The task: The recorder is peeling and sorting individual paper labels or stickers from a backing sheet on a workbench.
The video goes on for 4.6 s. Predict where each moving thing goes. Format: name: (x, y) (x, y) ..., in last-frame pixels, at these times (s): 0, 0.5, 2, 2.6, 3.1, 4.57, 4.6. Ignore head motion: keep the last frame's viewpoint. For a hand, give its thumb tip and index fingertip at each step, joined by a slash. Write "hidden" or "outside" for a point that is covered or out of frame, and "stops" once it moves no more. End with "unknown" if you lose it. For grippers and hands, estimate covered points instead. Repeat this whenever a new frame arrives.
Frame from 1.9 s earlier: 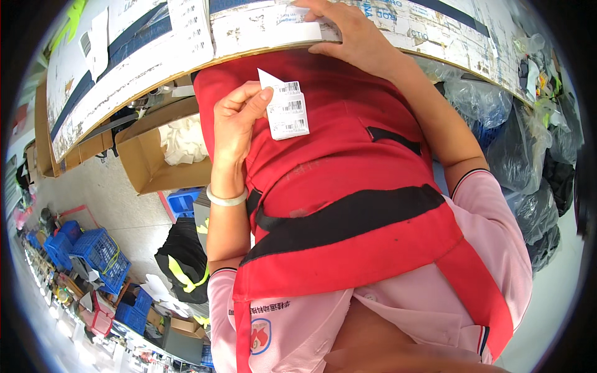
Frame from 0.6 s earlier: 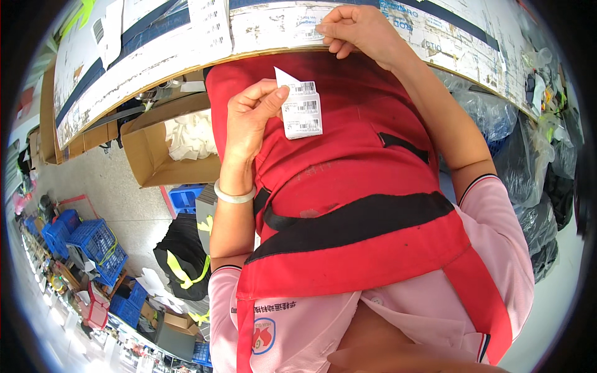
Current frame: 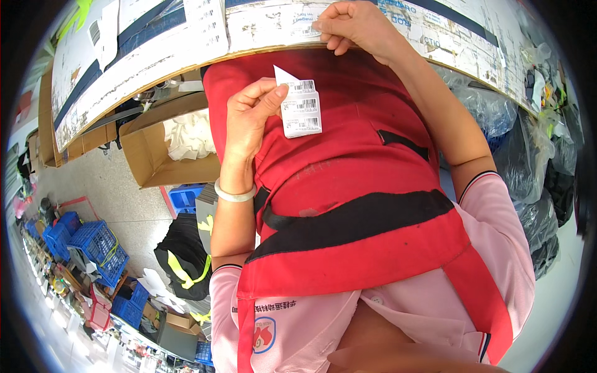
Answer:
white label backing strip: (298, 104) (301, 103) (283, 102) (284, 104) (285, 104) (284, 99) (284, 97)
small barcode sticker: (300, 87) (303, 86) hidden (307, 30) (306, 30) hidden hidden
small barcode sticker: (300, 104) (303, 104) (286, 102) (287, 105) (286, 105) (291, 99) (290, 97)
left hand: (283, 90)/(289, 88) (285, 89)/(292, 86) (259, 69)/(272, 77) (264, 71)/(275, 78) (265, 72)/(275, 79) (254, 71)/(264, 65) (254, 70)/(263, 60)

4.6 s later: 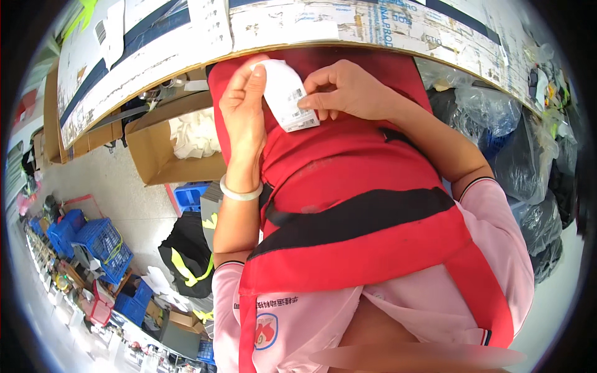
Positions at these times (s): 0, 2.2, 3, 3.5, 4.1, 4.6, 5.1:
small barcode sticker: (292, 96) (304, 31) hidden hidden hidden hidden hidden
small barcode sticker: hidden hidden (292, 100) (291, 90) (291, 93) (306, 30) (305, 31)
small barcode sticker: hidden hidden (299, 118) (302, 106) (305, 102) (300, 117) (301, 119)
small barcode sticker: hidden hidden (306, 136) (313, 121) (313, 115) (307, 134) (307, 135)
right hand: (306, 103)/(311, 106) (319, 23)/(324, 30) outside (314, 85)/(316, 85) (306, 80)/(305, 78) (320, 21)/(323, 29) unknown

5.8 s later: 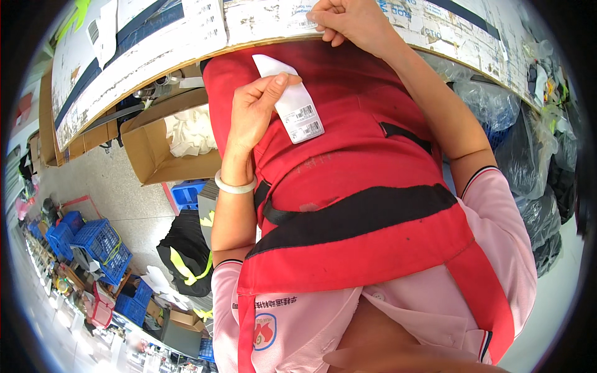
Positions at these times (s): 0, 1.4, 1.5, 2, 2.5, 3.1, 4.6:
white label backing strip: (293, 99) (284, 80) (281, 81) (278, 76) (283, 87) (285, 88) (282, 78)
small barcode sticker: (299, 114) (292, 82) (286, 83) (299, 50) (304, 23) (304, 24) hidden
small barcode sticker: (307, 131) (300, 100) (301, 99) (298, 107) (296, 114) (297, 115) (294, 92)
left hand: (284, 77)/(298, 82) (283, 79)/(286, 68) (290, 89)/(290, 75) (272, 78)/(293, 85) (280, 78)/(292, 82) (286, 81)/(295, 81) (286, 80)/(290, 70)
right hand: (315, 14)/(319, 22) (308, 91)/(311, 94) (305, 88)/(307, 90) (314, 45)/(311, 46) (315, 16)/(317, 21) (317, 15)/(321, 23) (310, 88)/(311, 90)

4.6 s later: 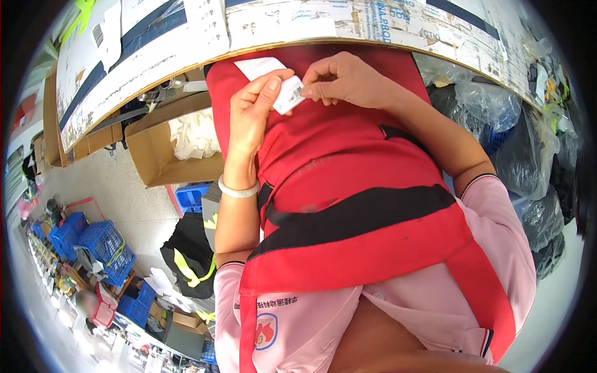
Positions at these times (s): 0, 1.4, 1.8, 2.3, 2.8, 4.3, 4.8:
white label backing strip: (280, 84) (280, 95) (282, 96) (282, 96) (281, 95) (187, 120) (173, 135)
small barcode sticker: (292, 98) (301, 28) (301, 29) (300, 30) (307, 30) hidden hidden
left hand: (284, 86)/(288, 76) (274, 83)/(292, 90) (277, 83)/(293, 90) (277, 84)/(293, 90) (277, 84)/(291, 89) (196, 121)/(199, 110) (177, 132)/(175, 127)
right hand: (307, 94)/(308, 96) (316, 19)/(318, 26) (314, 20)/(316, 27) (313, 21)/(316, 27) (322, 23)/(322, 27) outside (356, 18)/(350, 13)

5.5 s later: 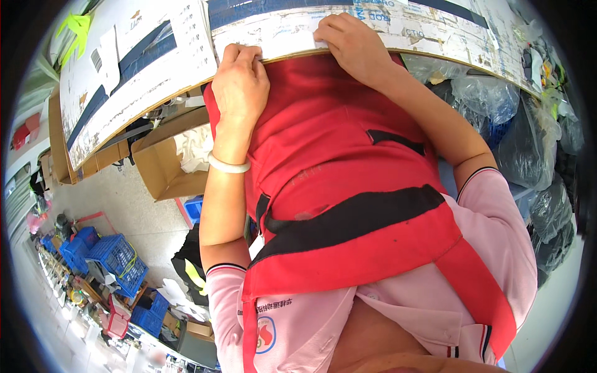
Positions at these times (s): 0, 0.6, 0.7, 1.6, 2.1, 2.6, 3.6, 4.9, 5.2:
white label backing strip: hidden hidden hidden (191, 43) (189, 59) (209, 119) (258, 138) (271, 112) (272, 113)
small barcode sticker: hidden hidden hidden hidden hidden hidden (255, 103) (289, 42) (286, 44)
stack of white paper tags: (291, 40) (288, 42) (291, 41) (262, 46) hidden hidden (281, 40) stops
left hand: (256, 59)/(258, 54) (262, 62)/(258, 43) (273, 62)/(267, 37) (232, 66)/(224, 52) (197, 107)/(198, 100) (204, 101)/(213, 92) (260, 103)/(263, 95) (255, 87)/(262, 84) (256, 88)/(263, 85)
right hand: (330, 41)/(322, 37) (320, 46)/(315, 18) (317, 54)/(309, 19) (295, 48)/(283, 24) (211, 73)/(203, 65) (240, 125)/(240, 117) (276, 93)/(270, 97) (299, 33)/(303, 37) (295, 33)/(300, 38)

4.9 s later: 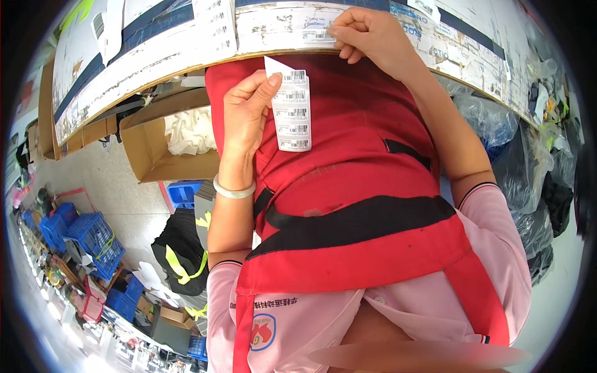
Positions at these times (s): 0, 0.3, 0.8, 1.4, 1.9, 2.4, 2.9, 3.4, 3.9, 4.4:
small barcode sticker: (291, 76) (292, 77) (293, 77) (295, 75) (286, 76) (293, 71) (286, 81) (321, 36) (317, 36) (315, 37)
left hand: (276, 77)/(284, 75) (277, 78)/(284, 76) (276, 79)/(285, 76) (279, 78)/(287, 74) (270, 81)/(278, 74) (276, 77)/(282, 70) (262, 65)/(279, 70) (264, 70)/(279, 75) (268, 70)/(281, 77) unknown
right hand: (333, 29)/(334, 34) (330, 29)/(332, 35) (332, 31)/(333, 37) (329, 32)/(330, 36) (422, 10)/(428, 11) (318, 63)/(312, 61) (308, 91)/(308, 86) (334, 29)/(332, 33) (328, 29)/(328, 33) (326, 30)/(327, 34)

